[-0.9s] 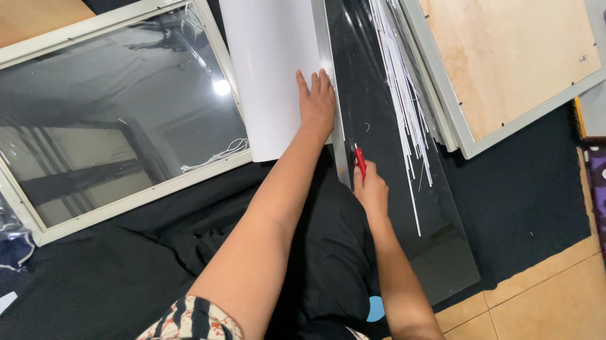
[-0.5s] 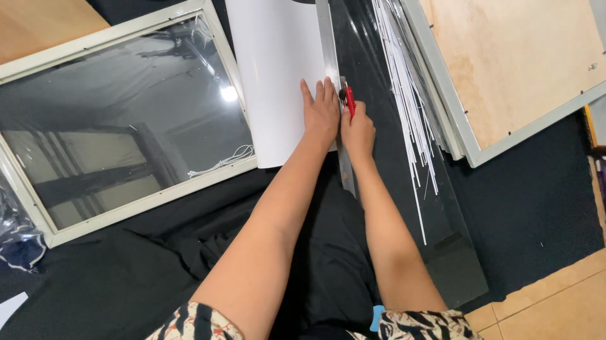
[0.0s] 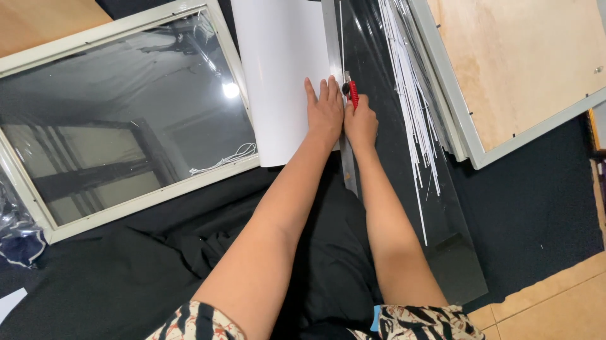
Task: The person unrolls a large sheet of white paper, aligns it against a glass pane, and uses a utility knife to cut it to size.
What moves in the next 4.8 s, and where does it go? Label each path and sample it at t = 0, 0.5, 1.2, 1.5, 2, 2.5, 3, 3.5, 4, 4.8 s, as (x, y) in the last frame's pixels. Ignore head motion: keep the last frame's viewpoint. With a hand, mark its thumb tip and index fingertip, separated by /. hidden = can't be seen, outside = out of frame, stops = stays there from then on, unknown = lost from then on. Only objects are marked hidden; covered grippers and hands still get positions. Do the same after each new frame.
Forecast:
red utility knife: (353, 94) (352, 94) (352, 114) (354, 126) (353, 109) (349, 106) (352, 116) (356, 138) (358, 153) (360, 167)
right hand: (350, 102)/(354, 102) (348, 102)/(352, 102) (351, 127)/(356, 125) (353, 137)/(358, 135) (350, 119)/(355, 118) (348, 117)/(353, 118) (350, 128)/(355, 127) (354, 151)/(358, 147) (356, 165)/(361, 161) (357, 178)/(363, 174)

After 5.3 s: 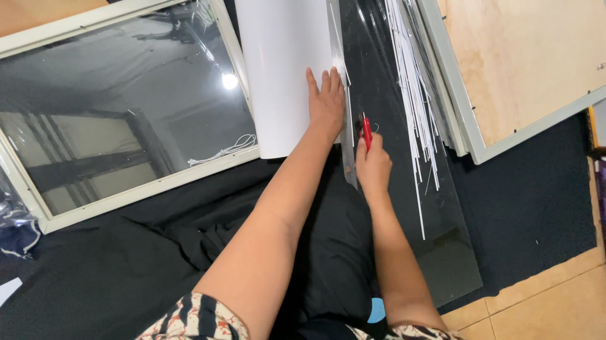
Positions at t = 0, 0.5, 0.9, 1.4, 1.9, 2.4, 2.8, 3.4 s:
red utility knife: (366, 132) (366, 103) (385, 112) (390, 140) stops
long metal ruler: (342, 77) (342, 77) (342, 77) (342, 77) (369, 57) (376, 52) stops
curled white paper sheet: (286, 68) (286, 68) (286, 68) (286, 68) (286, 68) (286, 68) (304, 80) (322, 121)
thin white paper strip: (342, 52) (346, 65) (368, 57) (382, 64) (382, 64) (382, 64) (382, 64) hidden
left hand: (330, 109)/(339, 80) (331, 107)/(339, 80) (329, 110)/(339, 81) (333, 114)/(338, 78) (340, 122)/(335, 84) (323, 101)/(312, 68) (299, 140)/(249, 104) (316, 165)/(263, 117)
right hand: (362, 140)/(366, 138) (365, 112)/(369, 110) (382, 126)/(392, 117) (337, 150)/(342, 130) (352, 138)/(360, 120) (337, 132)/(344, 120) (337, 129)/(348, 122) (377, 130)/(381, 122)

